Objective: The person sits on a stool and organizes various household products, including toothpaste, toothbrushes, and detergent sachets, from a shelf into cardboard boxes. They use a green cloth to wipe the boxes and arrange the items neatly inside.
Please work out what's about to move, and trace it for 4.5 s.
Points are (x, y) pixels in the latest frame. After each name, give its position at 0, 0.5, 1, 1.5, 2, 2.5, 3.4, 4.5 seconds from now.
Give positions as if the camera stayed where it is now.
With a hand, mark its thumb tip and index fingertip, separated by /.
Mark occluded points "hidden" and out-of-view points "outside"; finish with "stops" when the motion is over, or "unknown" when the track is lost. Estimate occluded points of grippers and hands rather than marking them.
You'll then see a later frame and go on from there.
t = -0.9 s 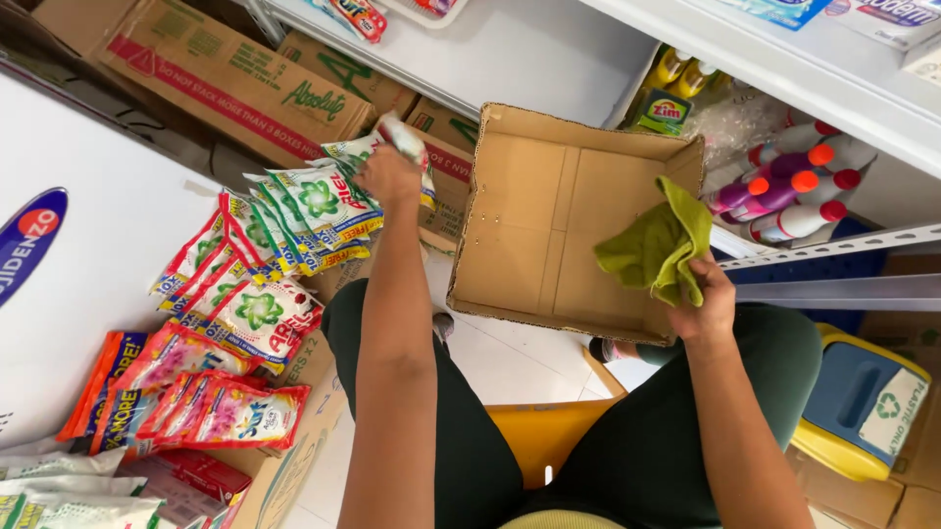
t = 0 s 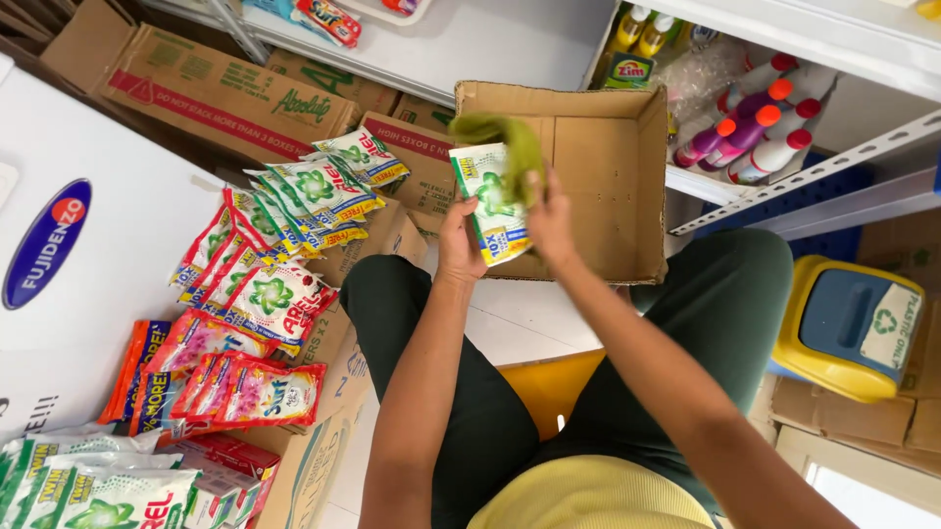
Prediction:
shallow open cardboard box: (566, 179) (547, 190) (545, 198) (545, 198) (543, 193) (528, 192) stops
green cloth: (507, 147) (640, 158) (696, 119) (626, 148) (636, 147) (590, 188) (543, 146) (539, 262)
green and white Ariel sachet: (493, 203) (514, 181) (609, 126) (591, 120) (569, 112) stops
green and white Ariel sachet: (362, 156) (362, 156) (362, 156) (362, 156) (362, 156) (345, 155) (480, 189) (535, 184)
left hand: (476, 201)/(480, 177) (495, 193)/(503, 176) (570, 147)/(584, 139) (593, 113)/(599, 102) (433, 164)/(423, 145) (369, 173)/(367, 176) (444, 187)/(462, 177) (527, 179)/(532, 171)
right hand: (531, 173)/(537, 158) (638, 189)/(664, 154) (704, 118)/(725, 106) (662, 125)/(657, 137) (715, 115)/(668, 104) (640, 163)/(615, 158) (508, 185)/(510, 162) (561, 169)/(570, 123)

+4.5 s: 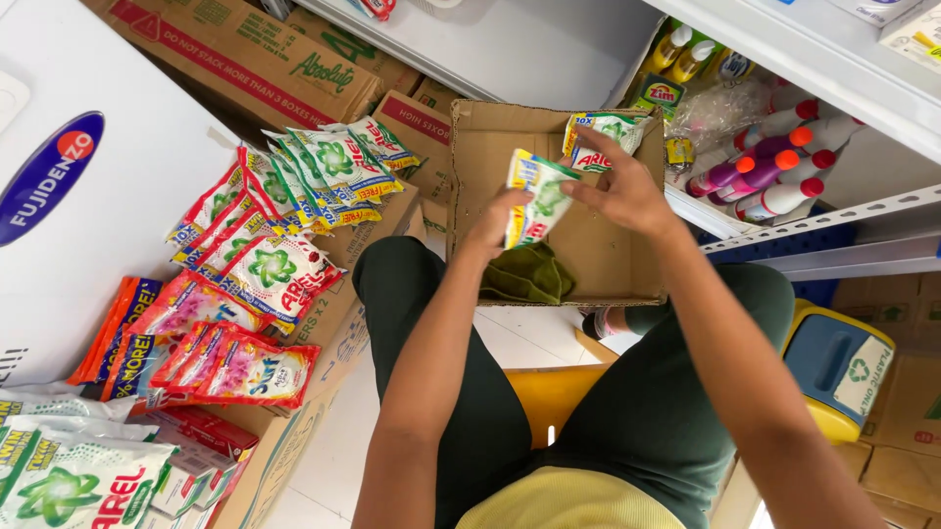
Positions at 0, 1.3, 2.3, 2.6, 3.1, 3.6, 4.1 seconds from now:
green and white Ariel sachet: (538, 198) (591, 154) (582, 151) (583, 154) (579, 156) (587, 144) (588, 145)
left hand: (532, 193)/(537, 186) (537, 229)/(528, 212) (538, 235)/(527, 217) (539, 236)/(529, 218) (539, 243)/(529, 228) (537, 246)/(526, 232) (545, 255)/(530, 231)
right hand: (566, 187)/(578, 143) (563, 211)/(569, 193) (605, 128)/(612, 124) (610, 128)/(613, 127) (606, 134)/(607, 128) (613, 123)/(620, 117) (617, 128)/(623, 120)

